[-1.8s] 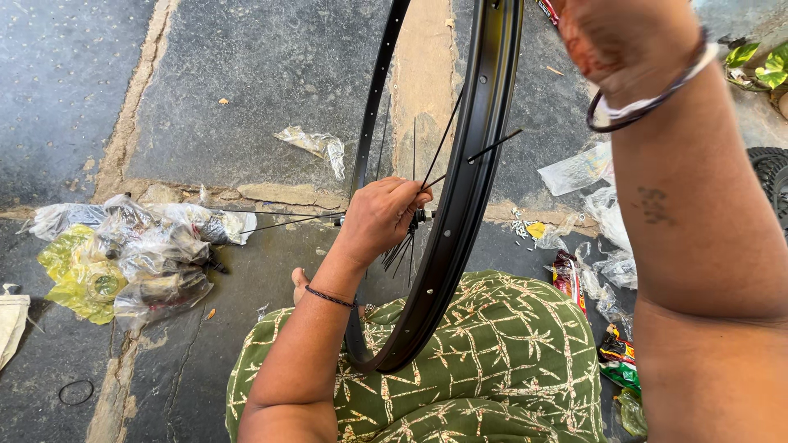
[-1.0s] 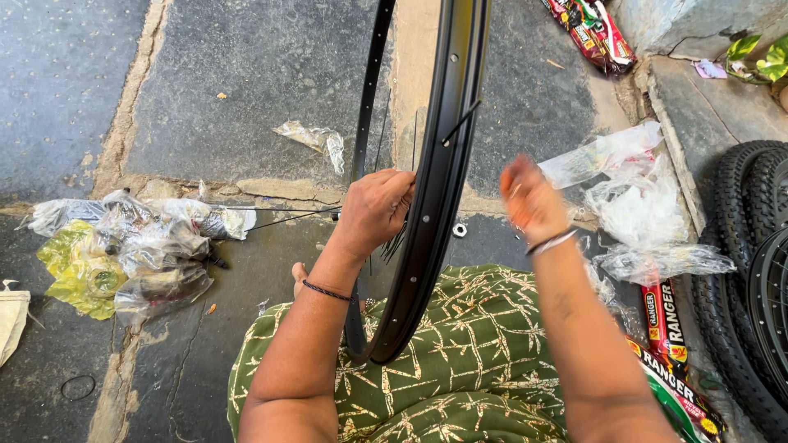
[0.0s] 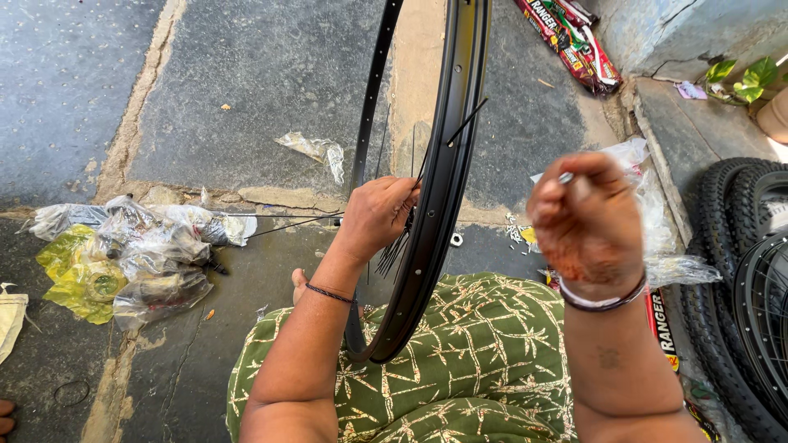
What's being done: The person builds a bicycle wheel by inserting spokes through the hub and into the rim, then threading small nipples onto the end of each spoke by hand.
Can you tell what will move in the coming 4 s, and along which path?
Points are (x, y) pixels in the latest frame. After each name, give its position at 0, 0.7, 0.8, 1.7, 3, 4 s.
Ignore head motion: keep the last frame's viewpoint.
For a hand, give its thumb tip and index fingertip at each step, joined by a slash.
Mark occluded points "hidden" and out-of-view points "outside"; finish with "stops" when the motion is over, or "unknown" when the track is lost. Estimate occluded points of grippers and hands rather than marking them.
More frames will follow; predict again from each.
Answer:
black bicycle rim: (443, 185) (448, 185) (448, 185) (447, 184) (455, 193) (460, 197)
small silver spoke nipple: (565, 178) (499, 85) (494, 89) (475, 93) (483, 107) (499, 106)
right hand: (581, 185)/(576, 166) (524, 83)/(508, 70) (518, 86)/(500, 76) (504, 129)/(465, 42) (474, 112)/(474, 91) (504, 108)/(487, 107)

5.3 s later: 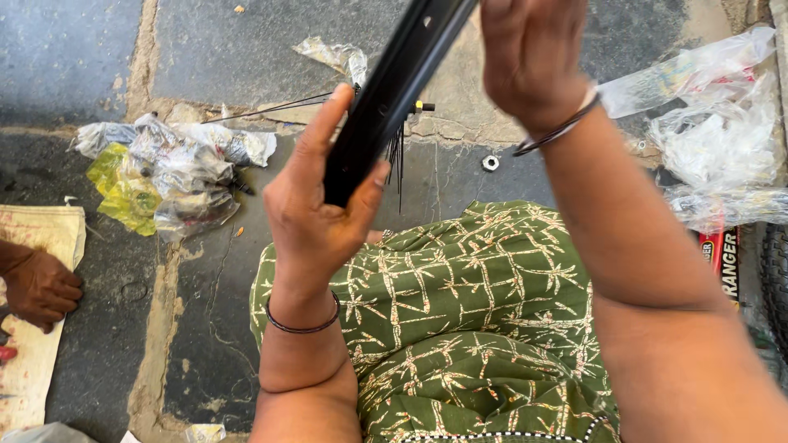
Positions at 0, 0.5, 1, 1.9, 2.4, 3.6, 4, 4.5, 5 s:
black bicycle rim: (388, 92) (368, 42) (317, 28) (317, 21) (339, 16) (365, 15) (361, 21) (352, 31) (350, 32)
black wheel hub with spokes: (406, 107) (428, 92) (446, 89) (473, 70) (477, 79) (479, 71) (467, 62) (421, 86) (418, 83)
left hand: (387, 157)/(339, 87) (380, 98)/(326, 32) (345, 83)/(275, 14) (349, 94)/(281, 37) (371, 98)/(297, 29) (407, 115)/(385, 98) (406, 96)/(390, 73) (399, 90)/(382, 70) (396, 93)/(381, 70)
right hand: (499, 4)/outside (457, 81)/(451, 53) (459, 109)/(455, 76) (530, 66)/(545, 49) (546, 66)/(560, 62) (403, 110)/(409, 72) (373, 188)/(380, 178) (424, 105)/(421, 112) (403, 130)/(409, 110)

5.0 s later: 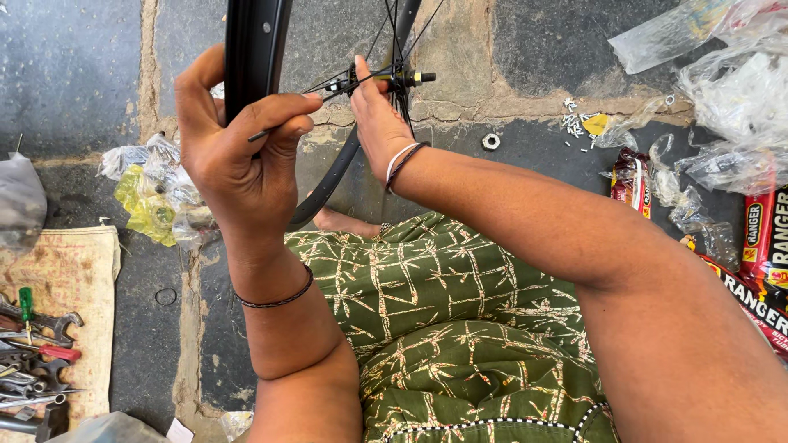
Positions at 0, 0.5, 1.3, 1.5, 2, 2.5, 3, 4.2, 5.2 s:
black bicycle rim: (255, 62) (261, 56) (323, 6) outside (404, 13) (383, 46) (362, 73) (381, 88) (400, 114)
black wheel hub with spokes: (379, 81) (382, 88) (400, 76) (402, 84) (441, 50) (449, 63) (435, 101) (398, 89) hidden
left hand: (318, 118)/(305, 92) (327, 114)/(309, 86) (371, 89)/(363, 63) (402, 107)/(390, 49) (339, 111)/(345, 105) (341, 158)/(360, 129) (351, 208)/(350, 151) (363, 207)/(383, 173) (418, 127)/(413, 103)
right hand: (387, 124)/(391, 102) (367, 168)/(375, 157) (442, 70)/(421, 45) (418, 68)/(404, 52) (437, 50)/(431, 62) (456, 58)/(454, 73) (442, 72)/(438, 90) (430, 65)/(417, 73) (427, 81)/(412, 84)

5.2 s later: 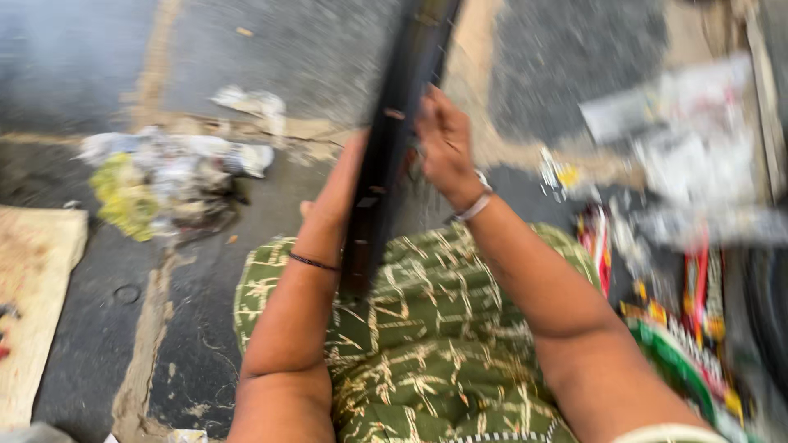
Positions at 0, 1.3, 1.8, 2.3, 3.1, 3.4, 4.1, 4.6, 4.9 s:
black bicycle rim: (392, 129) (433, 167) (421, 163) (345, 126) (448, 124) (448, 125) (452, 121) (461, 120) (461, 121)
black wheel hub with spokes: hidden (412, 117) (403, 116) (393, 123) (388, 135) stops
small silver spoke nipple: hidden hidden hidden (574, 39) outside outside outside outside outside
left hand: (406, 145)/(402, 123) (397, 139)/(389, 137) (396, 138)/(390, 137) (375, 150)/(398, 126) (426, 130)/(433, 120) (426, 129)/(432, 121) (429, 127)/(434, 119) (430, 136)/(434, 122) (432, 135)/(436, 122)
right hand: (422, 100)/(407, 103) (555, 180)/(554, 180) (534, 186)/(538, 186) (584, 40)/(579, 26) outside outside outside outside outside

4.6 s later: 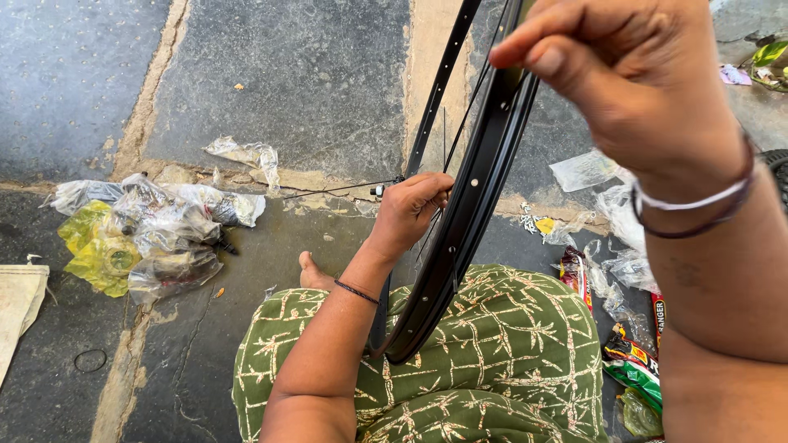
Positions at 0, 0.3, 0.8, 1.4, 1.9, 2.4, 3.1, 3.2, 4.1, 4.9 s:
black bicycle rim: (475, 182) (476, 183) (479, 184) (481, 183) (485, 184) (486, 179) (493, 177) stops
small silver spoke nipple: (533, 44) (537, 48) (539, 46) (542, 44) (547, 37) (550, 32) (567, 19) (574, 17) (570, 14) (563, 19)
right hand: (529, 53)/(528, 57) (528, 67)/(529, 55) (514, 64)/(523, 63) (541, 59)/(545, 49) (538, 63)/(550, 58) (485, 251)/(475, 234) (483, 289)/(477, 280) (467, 285)/(461, 277) (425, 327)/(479, 271) (423, 324)/(458, 275)

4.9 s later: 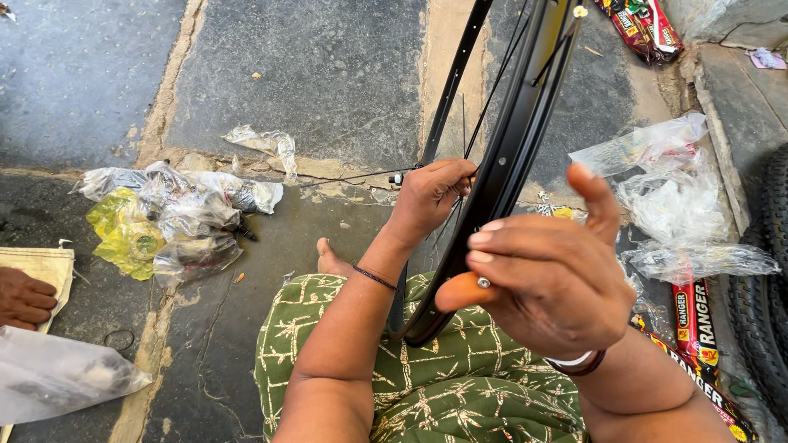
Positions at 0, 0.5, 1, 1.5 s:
right hand: (439, 303)/(473, 257) (450, 279)/(489, 260) (448, 284)/(504, 255) (444, 295)/(484, 251)

